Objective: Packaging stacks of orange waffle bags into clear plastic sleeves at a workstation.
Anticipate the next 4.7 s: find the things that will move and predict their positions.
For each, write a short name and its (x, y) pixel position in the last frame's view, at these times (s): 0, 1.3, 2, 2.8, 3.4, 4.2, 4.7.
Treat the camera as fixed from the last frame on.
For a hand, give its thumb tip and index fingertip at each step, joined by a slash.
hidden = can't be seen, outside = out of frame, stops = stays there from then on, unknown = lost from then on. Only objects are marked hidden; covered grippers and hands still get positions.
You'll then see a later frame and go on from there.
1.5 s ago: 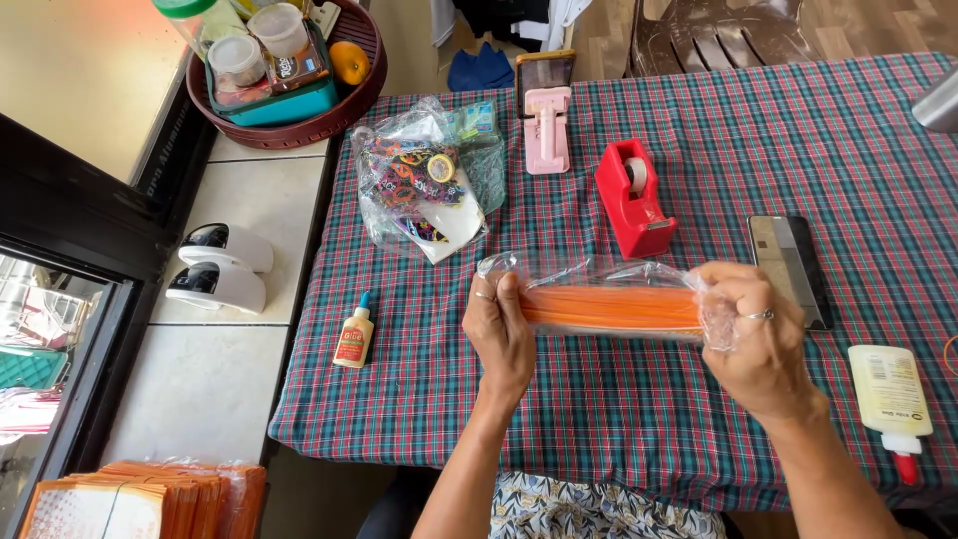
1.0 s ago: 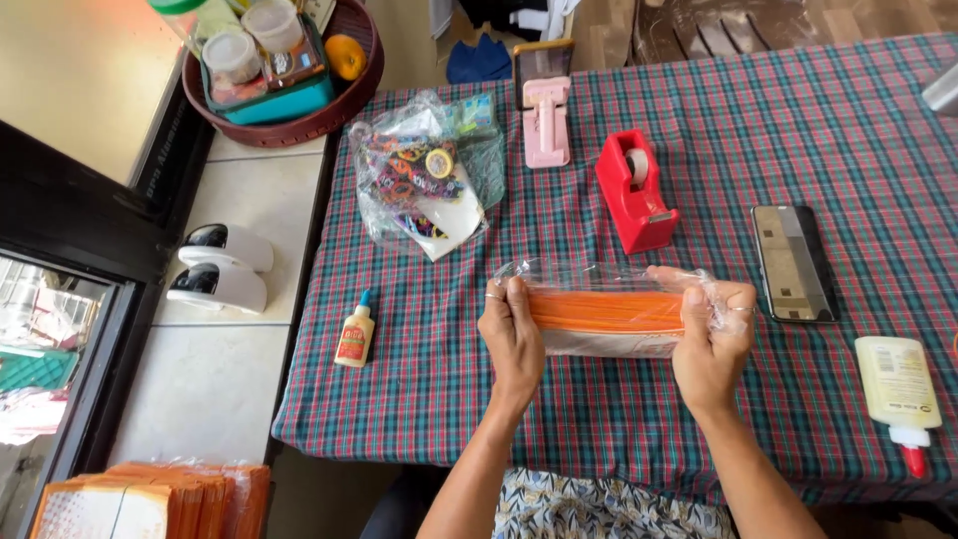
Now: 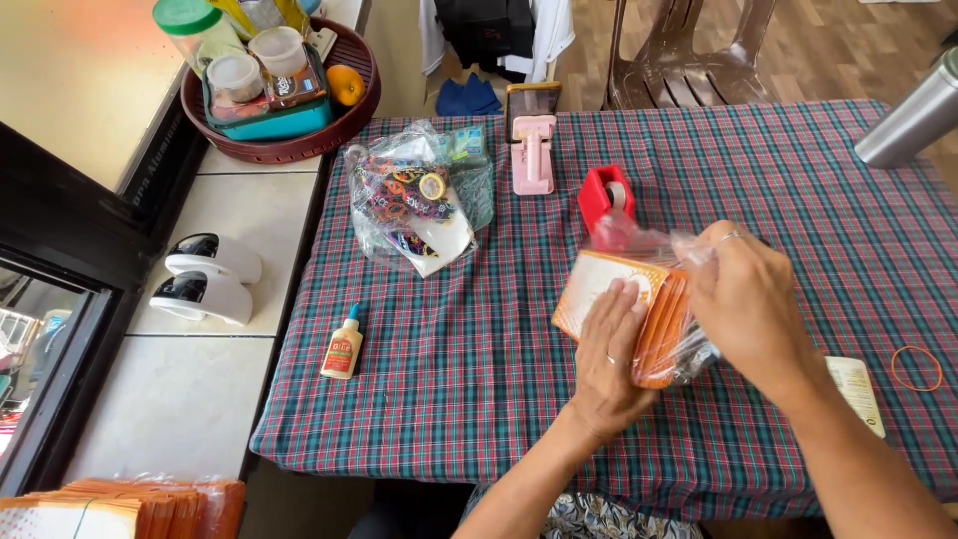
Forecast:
stack of orange waffle bags in clear plastic sleeve: (629, 311) (649, 375) (607, 394) (627, 395) (623, 400) (665, 411) (634, 299)
left hand: (671, 362)/(640, 308) (591, 309)/(601, 312) (523, 367)/(522, 383) (611, 383)/(622, 345) (584, 359)/(581, 304) (646, 307)/(681, 288) (626, 324)/(569, 250)
right hand: (693, 256)/(701, 264) (703, 310)/(715, 326) (607, 406)/(642, 337) (593, 420)/(635, 364) (593, 432)/(650, 370) (668, 323)/(670, 308) (700, 290)/(702, 286)

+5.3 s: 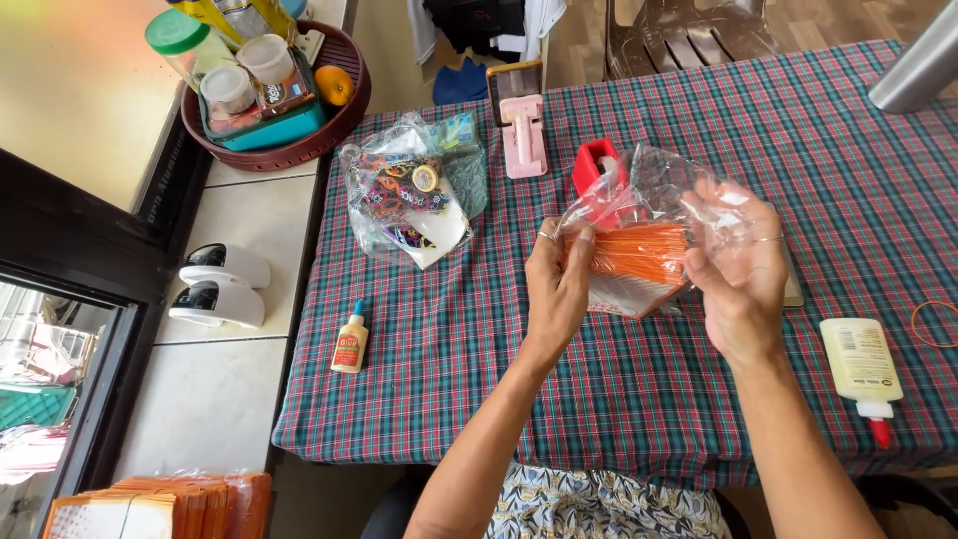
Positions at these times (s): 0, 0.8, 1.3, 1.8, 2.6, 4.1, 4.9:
stack of orange waffle bags in clear plastic sleeve: (635, 262) (637, 262) (618, 267) (650, 282) (604, 297) (587, 291) (574, 236)
left hand: (586, 228)/(593, 234) (578, 223)/(604, 235) (548, 204)/(584, 218) (674, 220)/(659, 230) (544, 271)/(537, 267) (542, 309)/(534, 277) (680, 292)/(585, 253)
right hand: (687, 247)/(723, 191) (705, 232)/(697, 231) (665, 222)/(665, 223) (657, 219)/(672, 193) (663, 280)/(666, 273) (613, 266)/(627, 250) (595, 196)/(623, 214)

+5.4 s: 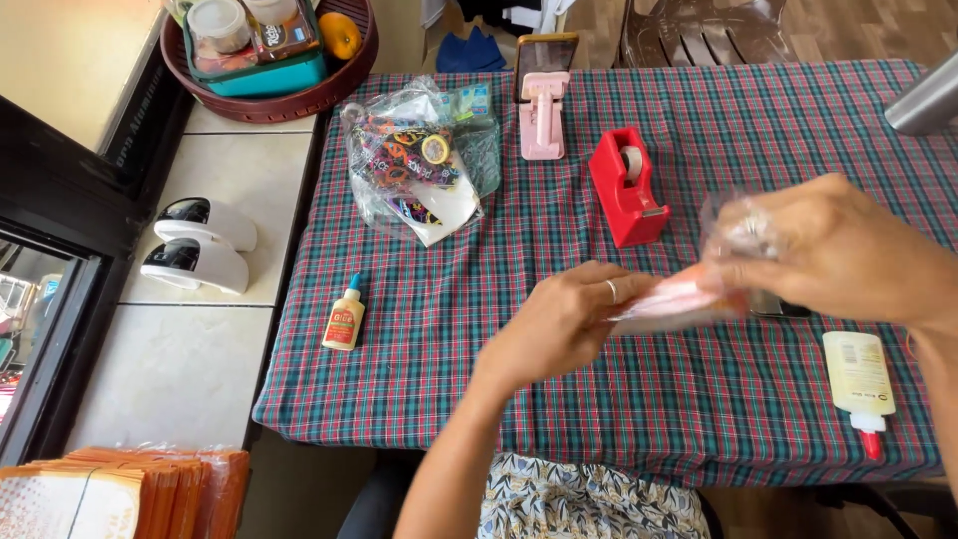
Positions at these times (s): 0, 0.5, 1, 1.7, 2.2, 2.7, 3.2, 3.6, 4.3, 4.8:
stack of orange waffle bags in clear plastic sleeve: (666, 299) (730, 424) (625, 296) (669, 345) (648, 327) (644, 324) (650, 321) (647, 324) (646, 328) (634, 324)
left hand: (613, 313)/(657, 280) (748, 315)/(728, 331) (547, 297)/(627, 308) (663, 354)/(641, 323) (677, 331)/(669, 297) (700, 330)/(711, 297) (679, 302)/(689, 295) (682, 314)/(684, 312) (677, 314)/(682, 299) (668, 303)/(651, 313)
right hand: (711, 282)/(714, 273) (688, 379)/(689, 378) (733, 341)/(735, 321) (756, 319)/(747, 314) (709, 307)/(691, 287) (697, 316)/(707, 301) (709, 324)/(709, 305) (705, 309)/(702, 305) (690, 305)/(686, 312) (680, 317)/(682, 312)

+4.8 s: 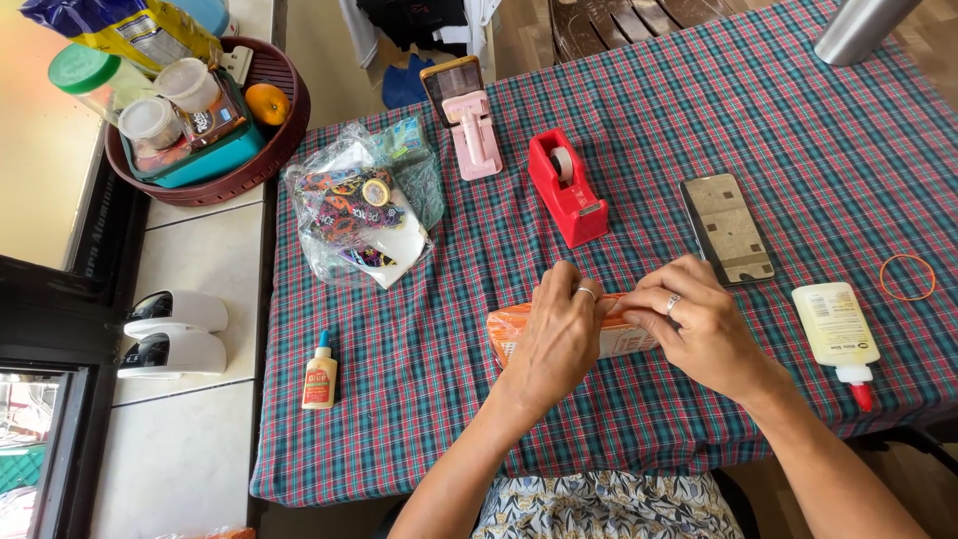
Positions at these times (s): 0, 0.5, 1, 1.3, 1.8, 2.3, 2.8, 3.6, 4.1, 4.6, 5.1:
stack of orange waffle bags in clear plastic sleeve: (581, 326) (575, 332) (576, 339) (572, 340) stops
left hand: (610, 299)/(599, 310) (603, 307)/(587, 330) (598, 314)/(593, 317) (597, 318)/(590, 320) (595, 323)/(589, 333) (591, 322)/(603, 314) (613, 324)/(600, 327) (610, 317)/(589, 314) (608, 313)/(607, 315) stops
right hand: (622, 311)/(621, 306) (619, 305)/(629, 317) (621, 318)/(622, 305) (649, 318)/(642, 299) (636, 317)/(640, 323) (623, 319)/(625, 323) (626, 317)/(622, 319) (629, 310)/(641, 319) (652, 311)/(646, 303) (672, 302)/(658, 295) (642, 319)/(640, 319)

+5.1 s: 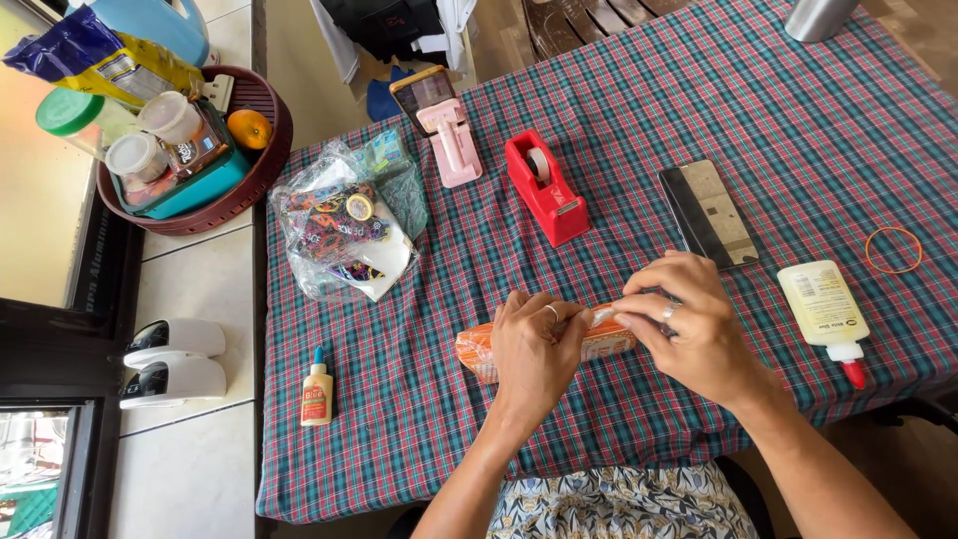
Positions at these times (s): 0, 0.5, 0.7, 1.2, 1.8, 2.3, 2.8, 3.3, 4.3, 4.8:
strip of clear adhesive tape: hidden hidden hidden hidden hidden (562, 189) (558, 190) (571, 203) (568, 194) (580, 228)
left hand: (587, 314)/(589, 314) (592, 312)/(587, 313) (591, 314)/(581, 322) (588, 313)/(581, 294) (585, 313)/(586, 318) (584, 318)/(588, 321) (580, 317)/(584, 317) (582, 313)/(586, 314) stops
right hand: (618, 312)/(617, 312) (615, 305)/(620, 319) (616, 305)/(613, 308) (616, 304)/(616, 311) (609, 326)/(604, 319) (568, 186)/(573, 192) (565, 197)/(566, 198) (579, 219)/(586, 223) (583, 210)/(583, 212) (588, 234)/(588, 231)

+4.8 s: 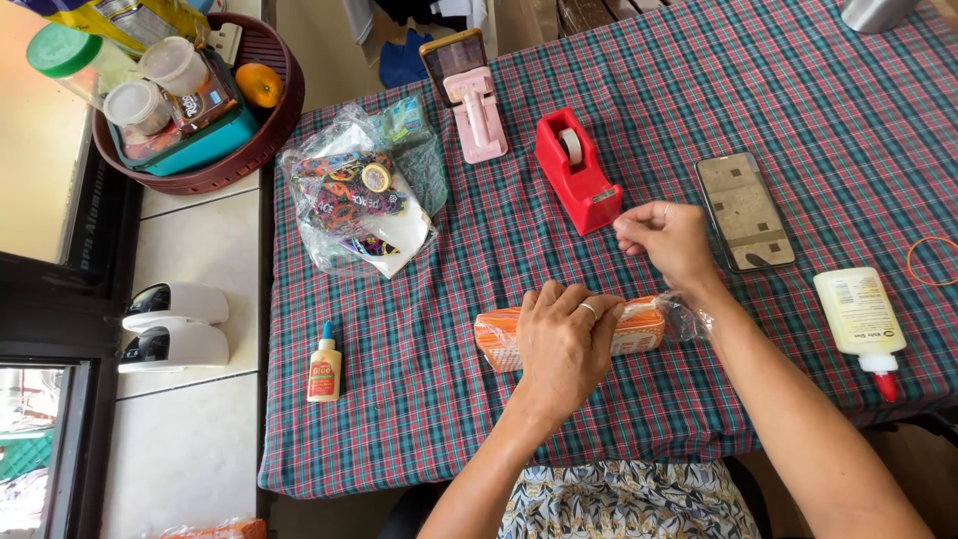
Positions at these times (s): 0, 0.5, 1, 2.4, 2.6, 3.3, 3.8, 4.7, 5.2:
stack of orange waffle bags in clear plastic sleeve: (570, 332) (567, 332) (561, 331) (571, 357) (574, 362) (575, 341) (568, 333) (561, 337) (553, 341)
strip of clear adhesive tape: (611, 217) (689, 278) hidden hidden hidden hidden hidden hidden hidden
left hand: (620, 306)/(621, 304) (616, 299)/(612, 297) (611, 294)/(610, 298) (630, 355)/(619, 362) (630, 362)/(613, 379) (622, 326)/(617, 309) (579, 313)/(573, 312) (551, 321)/(542, 315) (533, 310)/(546, 314)
right hand: (619, 224)/(619, 221) (697, 270)/(705, 277) (659, 305)/(650, 312) (692, 329)/(653, 333) (661, 331)/(641, 336) (644, 355)/(637, 325) (616, 332)/(613, 315) (596, 326)/(595, 317) (580, 317)/(580, 320)

